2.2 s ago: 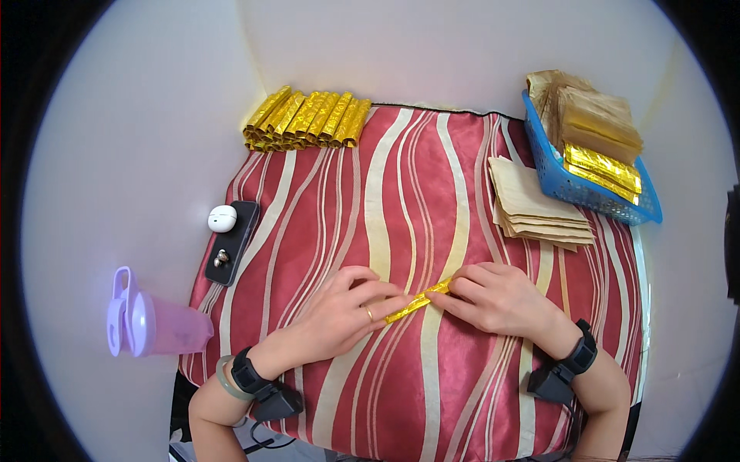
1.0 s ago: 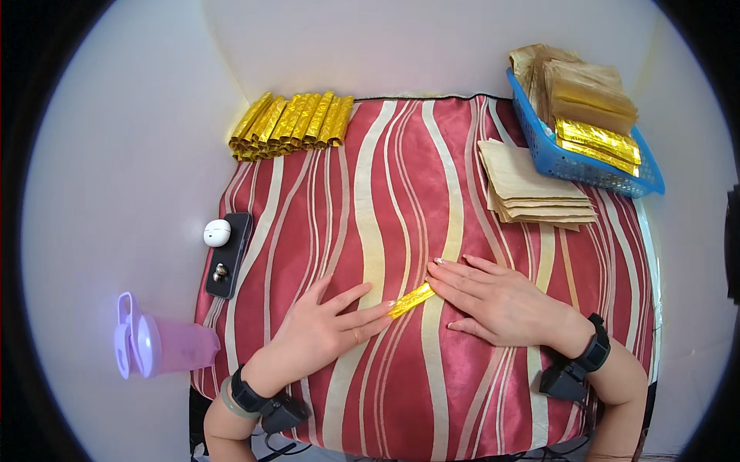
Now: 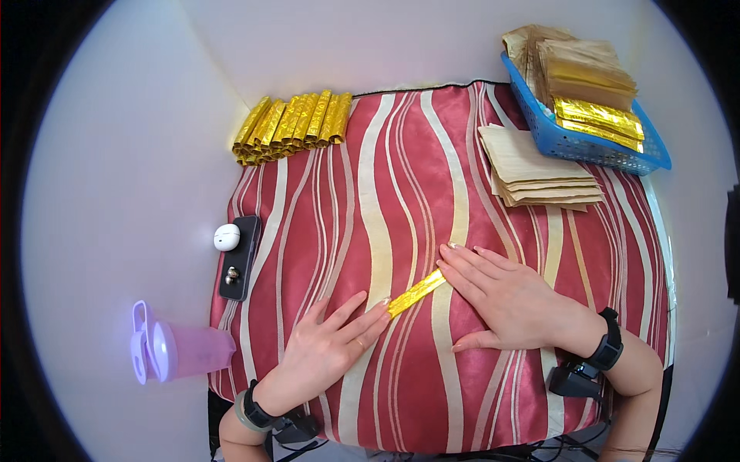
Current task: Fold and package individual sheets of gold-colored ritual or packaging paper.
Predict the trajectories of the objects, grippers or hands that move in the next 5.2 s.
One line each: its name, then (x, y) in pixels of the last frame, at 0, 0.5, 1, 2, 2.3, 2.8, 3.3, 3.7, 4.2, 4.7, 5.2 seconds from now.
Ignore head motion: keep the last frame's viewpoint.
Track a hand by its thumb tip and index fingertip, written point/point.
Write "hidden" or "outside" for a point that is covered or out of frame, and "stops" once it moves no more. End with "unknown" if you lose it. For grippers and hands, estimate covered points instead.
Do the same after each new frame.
folded gold foil paper: (412, 297) (412, 294) (421, 286) (437, 272) (437, 273) (426, 299) (421, 308) (421, 314) (436, 285) (426, 266) (457, 308)
left hand: (359, 346)/(382, 317) (357, 342)/(382, 315) (386, 321)/(403, 298) (429, 282)/(424, 275) (428, 277)/(425, 271) (446, 291)/(445, 294) (446, 292)/(448, 292) (448, 290)/(451, 292) (437, 292)/(441, 291) (401, 254)/(399, 249) (426, 274)/(432, 272)
right hand: (453, 351)/(448, 260) (444, 359)/(436, 268) (451, 312)/(442, 256) (460, 265)/(454, 250) (464, 261)/(458, 256) (455, 287)/(452, 281) (455, 278)/(454, 277) (453, 286)/(458, 280) (460, 274)/(461, 271) (458, 285)/(455, 285) (441, 304)/(439, 315)

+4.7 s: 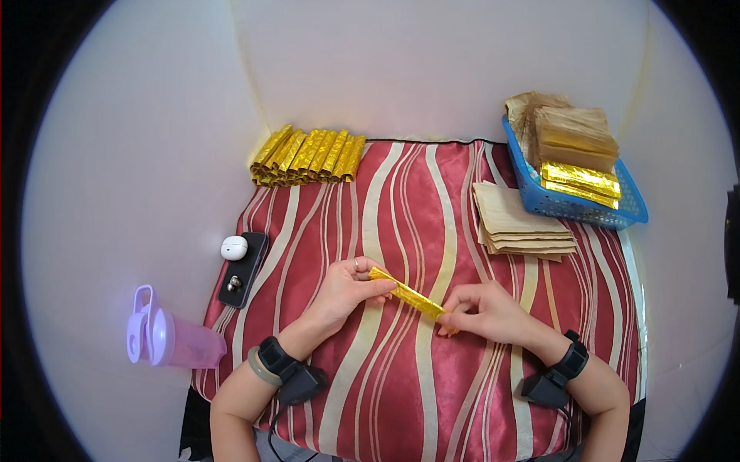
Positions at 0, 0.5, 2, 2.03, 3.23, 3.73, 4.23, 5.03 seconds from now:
folded gold foil paper: (414, 299) (438, 336) (416, 304) (417, 304) (424, 309) (421, 312) (422, 311) (427, 303)
left hand: (394, 286)/(392, 282) (414, 304)/(419, 304) (396, 322)/(397, 317) (395, 324)/(396, 319) (370, 343)/(400, 331) (365, 347)/(397, 335) (357, 347)/(394, 337) (391, 334)/(418, 318)
right hand: (440, 317)/(438, 318) (425, 332)/(421, 342) (456, 306)/(445, 290) (456, 308)/(446, 293) (434, 337)/(435, 299) (449, 331)/(449, 288) (456, 329)/(452, 288) (448, 340)/(449, 292)

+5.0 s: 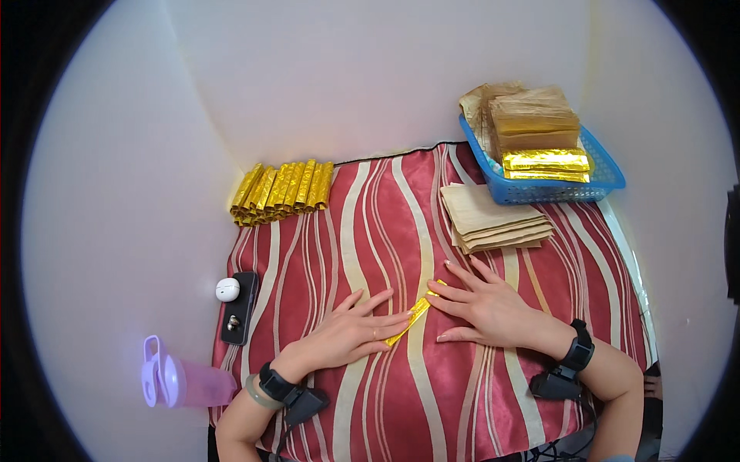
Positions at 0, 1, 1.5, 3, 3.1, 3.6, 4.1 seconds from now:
folded gold foil paper: (415, 312) (408, 316) (402, 352) (428, 394) (423, 395) (420, 398) (410, 411)
left hand: (386, 347)/(409, 327) (396, 352)/(390, 336) (400, 366)/(383, 363) (403, 361)/(402, 351) (402, 363)/(404, 351) (396, 361)/(401, 354) (397, 374)/(401, 369)
right hand: (441, 344)/(434, 297) (433, 325)/(423, 291) (424, 334)/(416, 294) (429, 359)/(421, 345) (429, 359)/(421, 345) (428, 359)/(422, 348) (428, 369)/(419, 365)

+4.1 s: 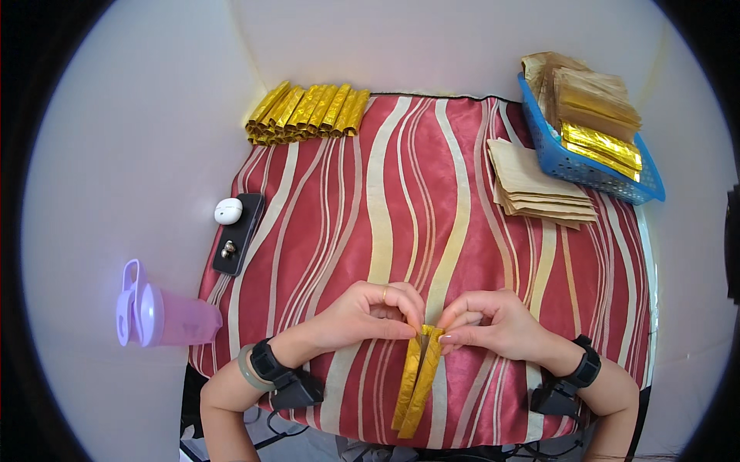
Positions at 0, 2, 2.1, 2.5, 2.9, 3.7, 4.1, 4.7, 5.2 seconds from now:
folded gold foil paper: (417, 380) (395, 391) (395, 380) (433, 252) (437, 248) (424, 248) (432, 358) (404, 380) (400, 381)
left hand: (411, 335)/(417, 330) (431, 346)/(427, 323) (431, 344)/(427, 322) (347, 241)/(360, 246) (367, 256)/(364, 241) (359, 244)/(361, 241) (404, 315)/(408, 308) (413, 319)/(411, 309) (416, 317)/(414, 312)
right hand: (446, 335)/(435, 329) (436, 349)/(428, 345) (437, 347)/(430, 344) (495, 250)/(490, 255) (500, 247)/(494, 252) (490, 255)/(479, 262) (444, 304)/(434, 293) (440, 328)/(433, 324) (441, 331)/(433, 328)

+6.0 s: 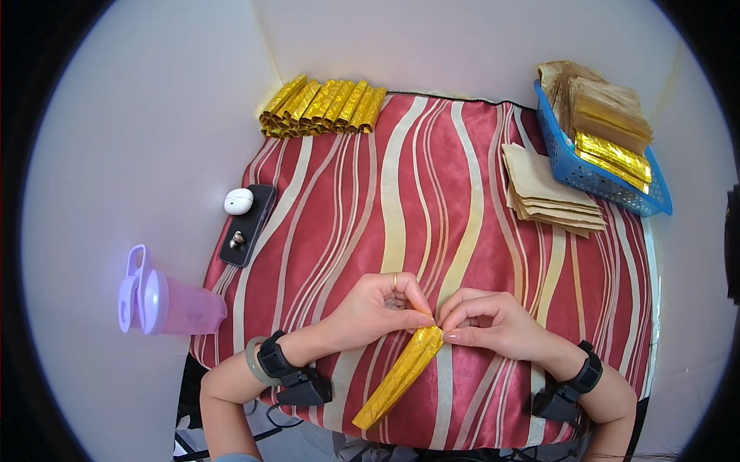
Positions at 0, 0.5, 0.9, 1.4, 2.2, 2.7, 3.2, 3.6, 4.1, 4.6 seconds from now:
folded gold foil paper: (400, 377) (401, 376) (414, 379) (410, 385) (414, 392) (419, 309) (432, 298) (442, 252) (280, 94) (285, 85)
left hand: (429, 320)/(424, 314) (431, 322)/(424, 316) (430, 319)/(425, 314) (430, 322)/(425, 315) (434, 337)/(430, 330) (430, 311)/(445, 299) (423, 308)/(436, 286) (391, 257)/(401, 221) (281, 133)/(274, 117) (294, 118)/(289, 99)
right hand: (446, 341)/(438, 336) (446, 341)/(437, 336) (447, 335)/(438, 332) (448, 334)/(441, 332) (443, 344)/(441, 341) (466, 294)/(466, 278) (466, 300)/(459, 264) (488, 264)/(485, 233) (481, 263)/(475, 241) (475, 272)/(467, 257)

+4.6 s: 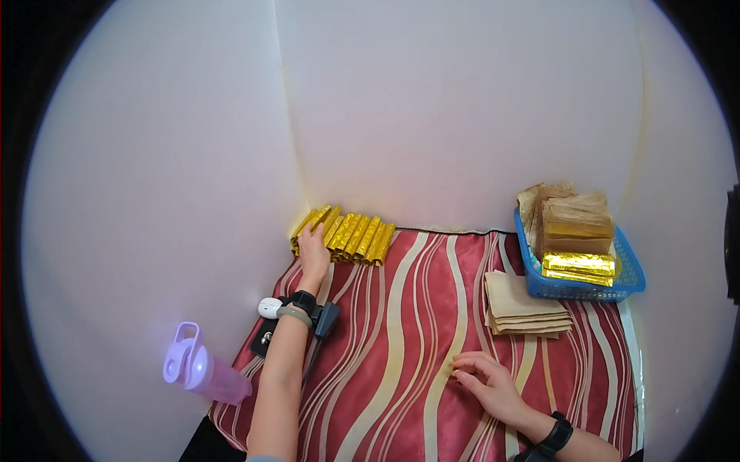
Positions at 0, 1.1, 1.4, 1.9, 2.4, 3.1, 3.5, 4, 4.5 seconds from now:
tan paper sheet: (523, 297) (520, 294) (523, 302) (519, 299) (522, 306) (520, 306) (479, 334) (478, 340) (480, 343)
left hand: (319, 242)/(316, 224) (322, 238)/(305, 246) (386, 281)/(389, 276) (415, 324)/(422, 320) (441, 349)/(450, 343) (447, 358)/(460, 337) (390, 329)/(387, 292) (295, 319)/(262, 293) (298, 325)/(275, 299)
right hand: (458, 375)/(453, 364) (509, 328)/(511, 306) (528, 334)/(530, 335) (515, 329)/(534, 329) (507, 339)/(508, 323) (504, 335)/(506, 331) (468, 376)/(474, 369) stops

